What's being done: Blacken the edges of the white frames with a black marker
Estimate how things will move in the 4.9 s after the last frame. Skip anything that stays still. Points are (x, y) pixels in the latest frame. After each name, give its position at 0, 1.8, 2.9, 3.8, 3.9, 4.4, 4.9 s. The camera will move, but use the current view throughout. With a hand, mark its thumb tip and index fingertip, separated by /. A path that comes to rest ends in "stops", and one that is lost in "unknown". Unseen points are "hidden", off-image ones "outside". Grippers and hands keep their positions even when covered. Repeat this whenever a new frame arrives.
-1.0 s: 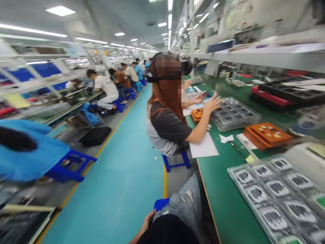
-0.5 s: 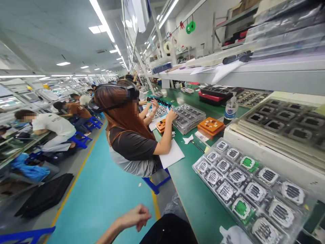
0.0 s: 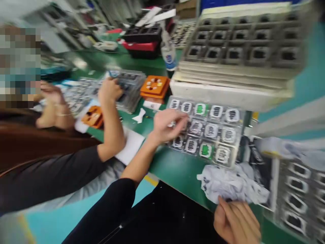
black marker: (256, 160) (280, 197) (264, 204) (217, 225) (213, 220) (214, 212) (214, 212)
left hand: (187, 124)/(188, 126) (192, 130)/(193, 130) (218, 142)/(224, 140) (195, 190)/(193, 173) (195, 189)/(197, 175) (196, 190)/(195, 172) (196, 190)/(194, 176)

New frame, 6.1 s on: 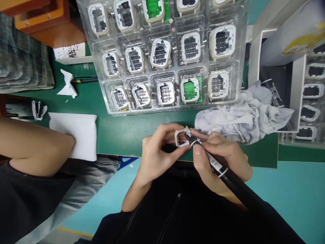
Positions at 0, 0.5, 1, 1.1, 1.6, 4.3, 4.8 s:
left hand: (193, 149)/(183, 130) (190, 147)/(185, 132) (190, 148)/(186, 133) (190, 147)/(186, 133) (189, 149)/(184, 133) (194, 159)/(183, 130) (191, 151)/(185, 131)
right hand: (191, 145)/(195, 151) (192, 144)/(197, 146) (192, 143)/(195, 147) (193, 144)/(195, 147) (193, 143)/(194, 149) (195, 150)/(202, 148) (192, 146)/(195, 152)

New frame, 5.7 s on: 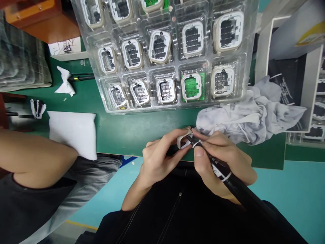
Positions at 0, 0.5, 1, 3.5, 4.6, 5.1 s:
black marker: (230, 182) (232, 183) (236, 183) hidden hidden outside
stained white cloth: (247, 117) (247, 117) (247, 117) (247, 117) (261, 146) (255, 131)
left hand: (191, 147)/(188, 132) (191, 149)/(188, 134) (196, 158)/(186, 132) (223, 115)/(233, 90) (256, 207)/(302, 228) (224, 162)/(255, 171)
right hand: (192, 146)/(197, 149) (193, 146)/(198, 151) (198, 149)/(203, 153) unknown

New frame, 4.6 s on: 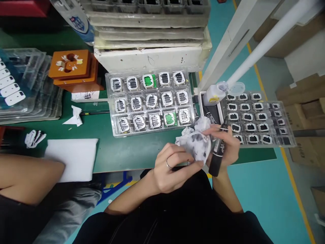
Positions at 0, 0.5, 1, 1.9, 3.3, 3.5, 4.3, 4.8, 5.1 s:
black marker: (219, 149) (214, 148) (237, 141) hidden hidden hidden (233, 146) (225, 152) (218, 153)
stained white cloth: (196, 142) (195, 137) (204, 144) (210, 146) (206, 114) (205, 116) (208, 136) (205, 139) (202, 139)
left hand: (193, 164)/(202, 163) (184, 152)/(191, 150) (189, 174)/(193, 176) (184, 157)/(190, 156) (179, 153)/(184, 149) (178, 152)/(182, 149) (192, 143)/(193, 132) (194, 150)/(200, 150) (192, 146)/(198, 146)
right hand: (204, 142)/(208, 135) (205, 133)/(208, 130) (241, 132)/(239, 129) unknown

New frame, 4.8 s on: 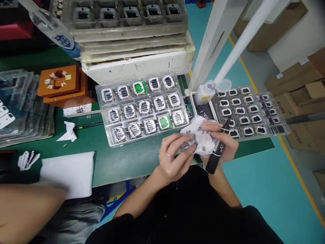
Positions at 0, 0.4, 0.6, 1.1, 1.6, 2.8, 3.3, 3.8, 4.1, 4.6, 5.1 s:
black marker: (219, 147) (214, 149) (220, 149) (230, 147) (221, 146) (215, 149) (215, 151) (228, 143) (212, 147) (218, 144) (226, 145)
left hand: (191, 149)/(196, 148) (188, 145)/(194, 144) (192, 148)/(197, 147) (197, 155)/(196, 149) (196, 156)/(186, 153) (207, 190)/(182, 156) (205, 173)/(181, 155) (199, 186)/(178, 153) (201, 157)/(184, 150) (190, 151)/(195, 148) (198, 170)/(188, 150)
right hand: (203, 146)/(212, 135) (198, 146)/(204, 140) (206, 151)/(208, 140) (208, 133)/(218, 136) (204, 141)/(208, 138) (194, 136)/(203, 138) (196, 137)/(202, 136) (209, 135)/(215, 131) (195, 147)/(201, 133) (204, 144)/(213, 131) (205, 133)/(211, 133)

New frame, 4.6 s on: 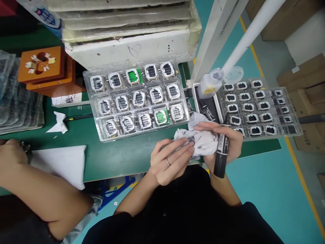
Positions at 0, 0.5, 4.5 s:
black marker: (222, 148) (232, 149) (206, 152)
stained white cloth: (200, 139) (201, 142) (188, 144)
left hand: (188, 151)/(194, 150) (195, 176)/(185, 152) (179, 150)/(155, 151)
right hand: (205, 146)/(217, 131) (207, 133)/(214, 133) (187, 147)/(193, 135)

